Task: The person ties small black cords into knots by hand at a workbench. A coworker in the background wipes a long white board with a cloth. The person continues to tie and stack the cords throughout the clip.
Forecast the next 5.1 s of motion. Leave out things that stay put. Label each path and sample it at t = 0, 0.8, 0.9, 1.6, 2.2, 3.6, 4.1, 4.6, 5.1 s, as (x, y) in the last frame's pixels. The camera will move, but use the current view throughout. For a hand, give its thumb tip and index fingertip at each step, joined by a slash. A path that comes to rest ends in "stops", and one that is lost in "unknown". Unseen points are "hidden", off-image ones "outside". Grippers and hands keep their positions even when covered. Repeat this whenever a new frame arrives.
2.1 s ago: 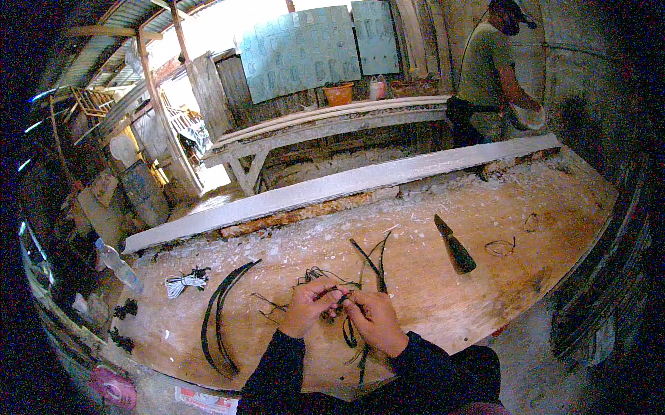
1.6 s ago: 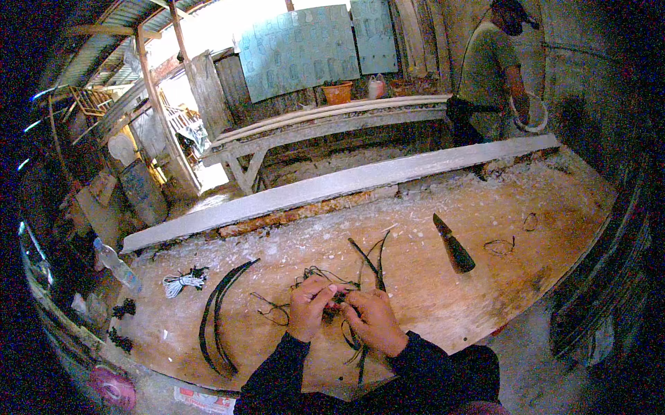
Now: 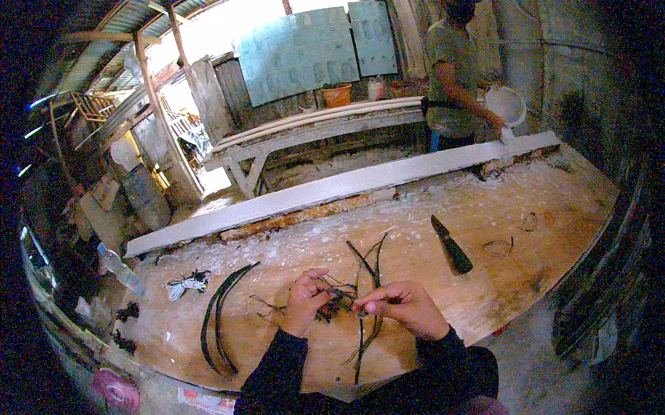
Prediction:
thin black cord: (342, 296) (354, 283) (353, 283) (356, 300) (367, 288) (375, 299) (340, 293) (342, 307) (372, 305)
left hand: (330, 294)/(326, 271) (333, 295)/(324, 291) (329, 293)/(320, 290) (343, 302)/(343, 296) (349, 304)/(344, 303) (360, 331)/(355, 326) (317, 282)/(311, 284) (325, 288)/(320, 285) (363, 339)/(357, 332)
right hand: (368, 312)/(360, 303) (389, 274)/(389, 272) (384, 279)/(385, 277) (373, 321)/(379, 311) (388, 265)/(386, 257) (388, 268)/(386, 261) (366, 301)/(361, 293) (363, 333)/(358, 324) (384, 280)/(390, 279)

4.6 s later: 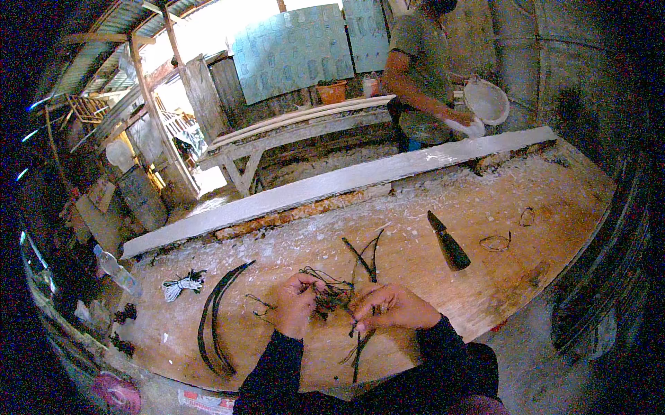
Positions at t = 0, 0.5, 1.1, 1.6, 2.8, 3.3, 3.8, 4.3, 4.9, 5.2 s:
thin black cord: (339, 305) (369, 303) (351, 278) (331, 312) (372, 297) (331, 294) (325, 312) (311, 314) stops
left hand: (321, 286)/(316, 283) (360, 337)/(354, 330) (328, 287)/(323, 288) (313, 282)/(309, 279) (363, 329)/(347, 328) (310, 277)/(301, 280) (314, 285)/(313, 286) (324, 287)/(320, 293) (326, 287)/(323, 287) (325, 288)/(322, 288)
right hand: (360, 331)/(354, 322) (381, 277)/(387, 276) (375, 273)/(376, 267) (351, 339)/(341, 332) (385, 262)/(386, 262) (354, 321)/(350, 313) (343, 342)/(339, 336) (316, 352)/(310, 346) (317, 351)/(312, 341) (318, 348)/(314, 338)

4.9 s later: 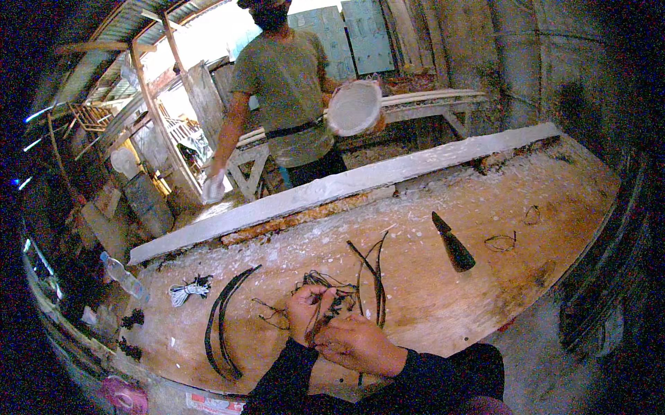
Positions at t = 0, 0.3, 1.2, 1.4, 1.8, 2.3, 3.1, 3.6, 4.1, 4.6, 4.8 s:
thin black cord: (315, 319) (315, 319) (375, 305) (379, 303) (363, 282) (320, 306) (379, 304) (378, 302) (340, 284) (321, 297) (320, 298)
left hand: (332, 290)/(329, 290) (331, 291)/(328, 291) (360, 335)/(360, 337) (360, 341)/(361, 344) (337, 297)/(334, 300) (308, 281)/(305, 283) (367, 335)/(366, 330) (365, 341)/(361, 340) (310, 279)/(311, 282) (298, 275)/(299, 279) (300, 275)/(303, 280)
right hand: (322, 354)/(317, 343) (323, 351)/(319, 341) (390, 272)/(393, 270) (389, 271)/(387, 260) (390, 270)/(393, 266) (334, 345)/(327, 339) (396, 270)/(398, 266) (392, 272)/(389, 261) (368, 288)/(373, 283) (344, 318)/(353, 314) (344, 320)/(351, 315)

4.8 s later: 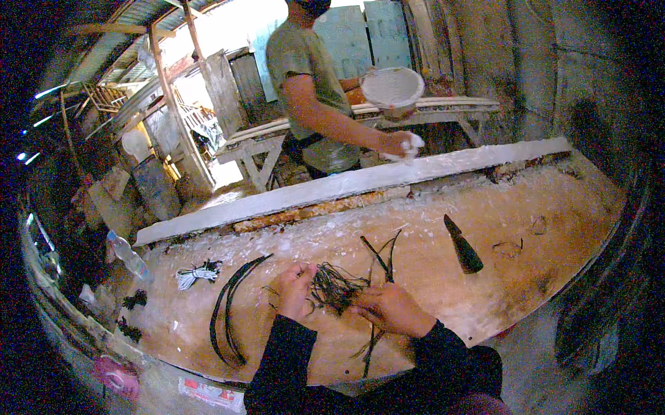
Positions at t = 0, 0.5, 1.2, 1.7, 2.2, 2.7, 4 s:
long flat black strip: (390, 277) (388, 288) (389, 287) (382, 262) (383, 284) (376, 276) (384, 233)
left hand: (312, 266)/(315, 271) (303, 265)/(297, 262) (363, 297)/(362, 284) (374, 304)/(374, 290) (353, 293)/(362, 285) (312, 271)/(317, 262) (323, 273)/(322, 269)
right hand: (354, 312)/(362, 308) (387, 299)/(386, 294) (389, 295)/(391, 291) (384, 281)/(388, 275) (379, 287)/(382, 272) (396, 281)/(404, 291) (461, 255)/(453, 251)

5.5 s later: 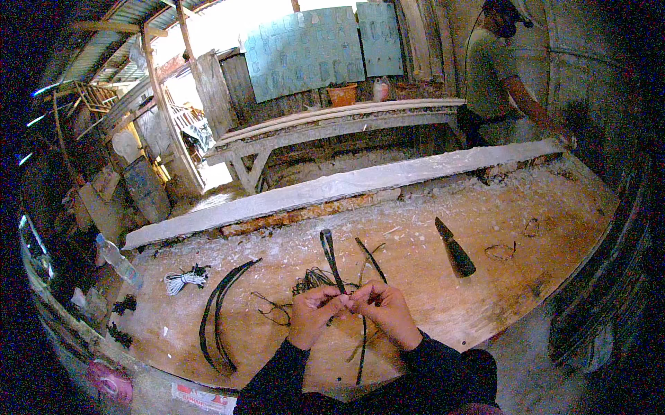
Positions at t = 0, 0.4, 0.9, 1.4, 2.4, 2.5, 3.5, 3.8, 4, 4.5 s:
long flat black strip: (328, 244) (328, 247) (335, 250) (382, 304) (333, 254) (334, 255) (292, 253) (292, 251) (296, 257) (324, 266)
left hand: (344, 298)/(347, 296) (341, 296)/(345, 295) (344, 299)/(346, 298) (366, 339)/(365, 337) (339, 297)/(342, 295) (339, 297)/(343, 295) (343, 298)/(345, 294) (342, 294)/(343, 292) (341, 295)/(342, 293) (346, 301)/(337, 299)
right hand: (350, 303)/(354, 302) (348, 307)/(353, 304) (355, 296)/(355, 292) (394, 267)/(405, 264) (357, 315)/(349, 305) (357, 315)/(348, 306) (358, 297)/(353, 292) (355, 300)/(350, 295) (353, 300)/(354, 301) (352, 297)/(353, 300)

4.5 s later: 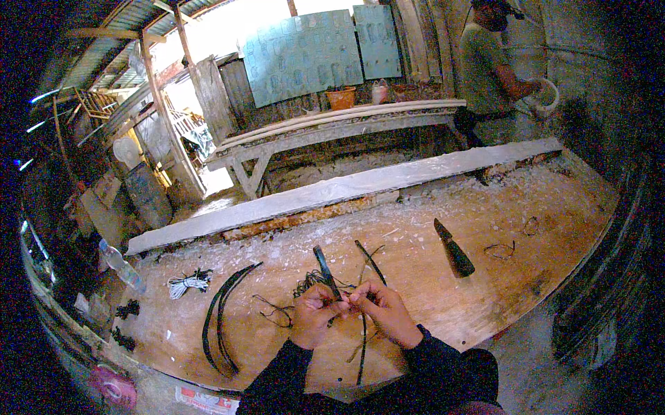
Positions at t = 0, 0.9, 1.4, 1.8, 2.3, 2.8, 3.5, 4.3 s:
long flat black strip: (324, 269) (363, 275) (351, 296) (328, 328) (325, 331) (328, 331) (321, 330) (325, 333)
left hand: (347, 303)/(338, 301) (340, 304)/(335, 300) (325, 325)/(316, 316) (327, 338)/(321, 337) (329, 337)/(318, 329) (326, 335)/(319, 329) (325, 337)/(306, 326) (321, 330)/(314, 325)
right hand: (352, 299)/(353, 302) (347, 318)/(343, 311) (339, 336)/(335, 326) (333, 333)/(336, 329) (329, 328)/(330, 326) (329, 325)/(328, 323) (326, 332)/(325, 327) (330, 327)/(325, 325)

